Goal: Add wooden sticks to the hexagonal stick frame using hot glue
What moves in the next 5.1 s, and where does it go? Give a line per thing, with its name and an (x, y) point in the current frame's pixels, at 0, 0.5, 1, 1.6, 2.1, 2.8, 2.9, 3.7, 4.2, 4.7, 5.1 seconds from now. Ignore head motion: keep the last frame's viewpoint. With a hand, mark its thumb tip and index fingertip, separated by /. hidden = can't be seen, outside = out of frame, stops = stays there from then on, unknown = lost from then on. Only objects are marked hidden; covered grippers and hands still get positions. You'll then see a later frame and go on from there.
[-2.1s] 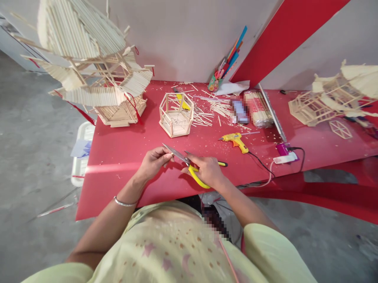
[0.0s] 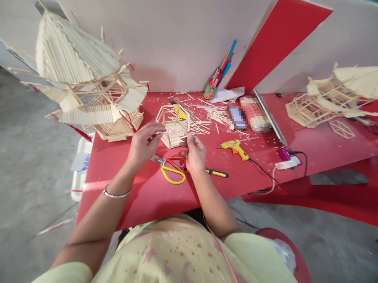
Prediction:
yellow hot glue gun: (234, 147) (234, 147) (234, 147) (234, 147) (234, 147) (237, 139) (232, 138) (190, 125) stops
short wooden stick: (168, 131) (173, 134) (175, 134) (174, 134) (176, 134) (161, 122) (160, 122) (161, 124) stops
left hand: (164, 135)/(168, 132) (171, 136)/(173, 131) (171, 134)/(172, 133) (171, 135)/(172, 133) (174, 136)/(175, 137) (165, 126)/(162, 126) stops
right hand: (188, 134)/(185, 137) (182, 131)/(180, 134) (181, 130)/(179, 134) (181, 130)/(179, 134) (183, 137)/(178, 134) (235, 150)/(235, 147) (230, 150)/(229, 147) (193, 132)/(198, 122) (193, 133)/(198, 123) stops

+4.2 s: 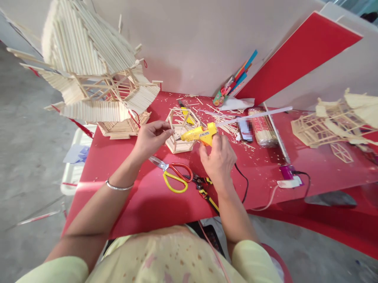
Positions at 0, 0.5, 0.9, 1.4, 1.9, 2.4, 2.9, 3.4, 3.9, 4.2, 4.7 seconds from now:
yellow hot glue gun: (202, 134) (202, 134) (202, 135) (207, 136) (227, 137) (223, 135) (224, 135) (225, 136) (228, 136) (235, 151) (232, 162)
short wooden stick: (172, 130) (173, 130) (173, 130) (177, 132) (184, 127) (188, 124) (189, 123) (188, 125) (189, 125) (189, 125) hidden
left hand: (175, 132)/(173, 132) (175, 132)/(172, 132) (175, 132)/(173, 132) (177, 134)/(175, 135) (180, 136)/(182, 136) (181, 139)/(182, 145) (183, 138)/(186, 143) (178, 139)/(180, 145) stops
right hand: (204, 144)/(210, 133) (204, 143)/(210, 133) (204, 144)/(210, 136) (208, 144)/(215, 136) (226, 148)/(237, 138) (228, 147)/(233, 138) (228, 147)/(233, 137) (228, 146)/(233, 136) (224, 146)/(238, 136) (229, 156)/(240, 153) (196, 151)/(190, 149)

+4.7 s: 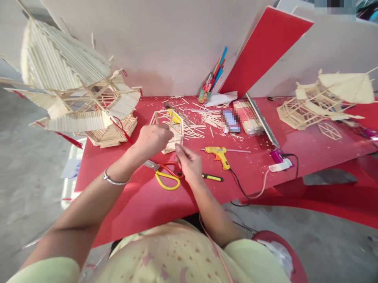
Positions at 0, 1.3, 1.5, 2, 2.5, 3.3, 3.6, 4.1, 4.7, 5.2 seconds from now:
right hand: (178, 146)/(174, 146) (173, 136)/(173, 147) stops

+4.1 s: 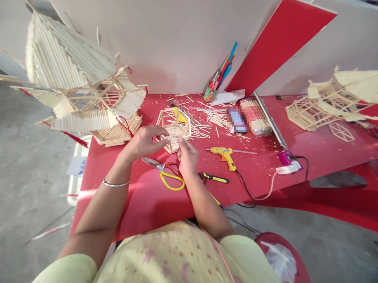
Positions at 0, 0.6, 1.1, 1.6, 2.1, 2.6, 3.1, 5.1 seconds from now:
left hand: (167, 141)/(169, 137) (167, 138)/(170, 137) (167, 135)/(170, 138) (167, 136)/(170, 138) (167, 136)/(170, 138) (167, 136)/(170, 138) (167, 136)/(170, 137) (142, 114)/(157, 115)

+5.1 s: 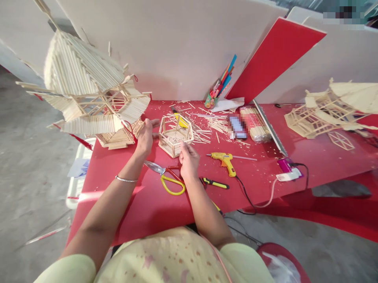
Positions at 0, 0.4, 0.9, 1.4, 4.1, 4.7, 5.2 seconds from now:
yellow hot glue gun: (224, 160) (224, 160) (224, 160) (224, 160) (225, 137) (215, 136) (212, 138)
right hand: (182, 142)/(179, 146) (188, 140)/(185, 146) (195, 140)/(190, 140) (194, 143)/(189, 137) (228, 149)/(233, 141) (221, 148)/(225, 138) (218, 149)/(221, 140)

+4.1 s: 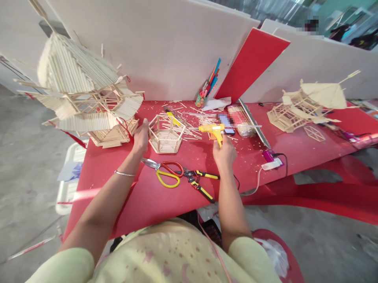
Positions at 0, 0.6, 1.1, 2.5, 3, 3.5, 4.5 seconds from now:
yellow hot glue gun: (214, 131) (205, 130) (203, 132) (204, 131) (198, 140) (201, 136) (203, 130)
left hand: (146, 119)/(153, 122) (146, 119)/(155, 124) (145, 119)/(155, 124) (145, 119)/(155, 124) (145, 118)/(155, 124) (148, 120)/(156, 125) (155, 123)/(158, 123)
right hand: (217, 142)/(222, 135) (211, 141)/(214, 132) (208, 142)/(211, 133) (209, 142)/(212, 133) (203, 149)/(205, 140) (204, 144)/(207, 135) (205, 139)/(204, 133)

